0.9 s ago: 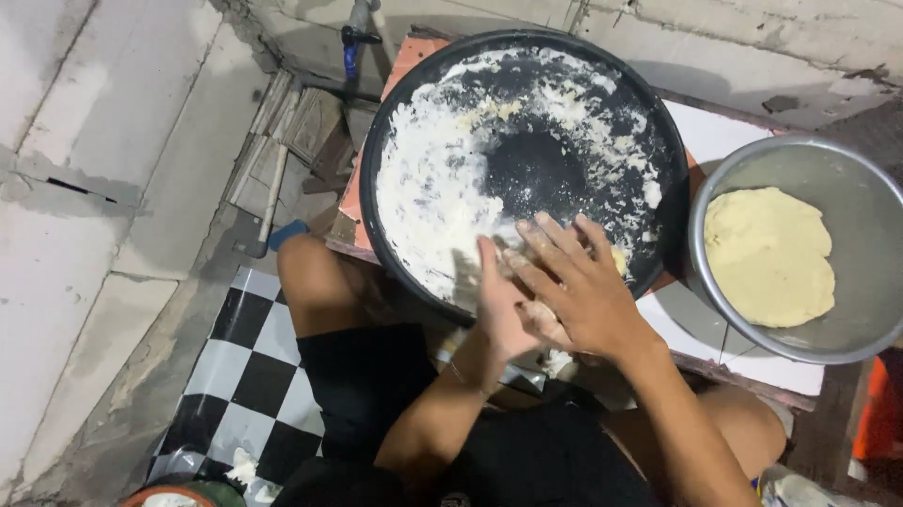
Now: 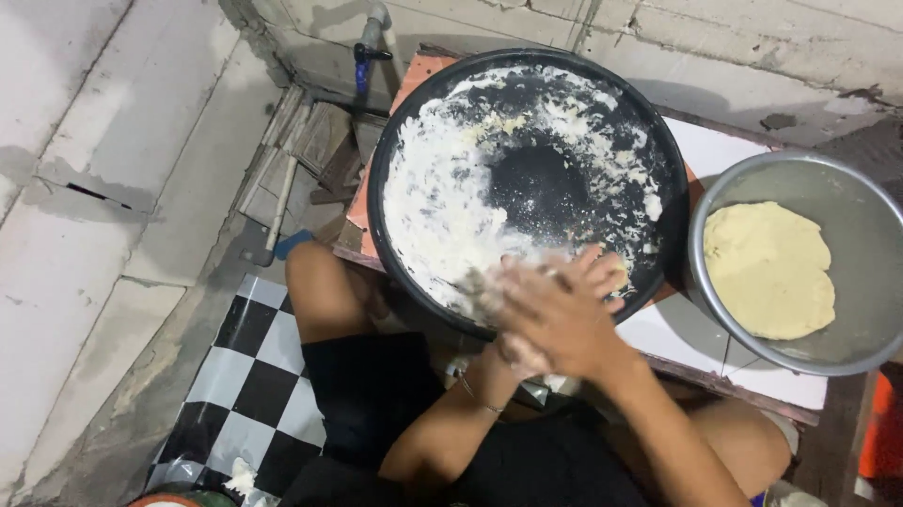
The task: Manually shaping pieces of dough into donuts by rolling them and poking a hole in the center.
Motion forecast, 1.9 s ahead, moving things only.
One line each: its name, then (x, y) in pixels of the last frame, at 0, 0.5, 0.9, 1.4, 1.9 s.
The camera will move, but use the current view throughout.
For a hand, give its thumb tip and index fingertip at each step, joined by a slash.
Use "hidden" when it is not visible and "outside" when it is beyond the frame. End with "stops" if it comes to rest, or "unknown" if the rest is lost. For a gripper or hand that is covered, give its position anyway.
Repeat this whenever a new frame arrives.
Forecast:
small dough ball: (557, 319) (561, 313) (538, 333) (527, 313) hidden
left hand: (498, 260)/(566, 239) (506, 256)/(580, 256) (487, 251)/(567, 242) (520, 303)/(567, 231) (537, 313)/(573, 244)
right hand: (508, 338)/(491, 299) (529, 326)/(516, 267) (515, 343)/(503, 289) (537, 338)/(527, 266) (544, 314)/(524, 262)

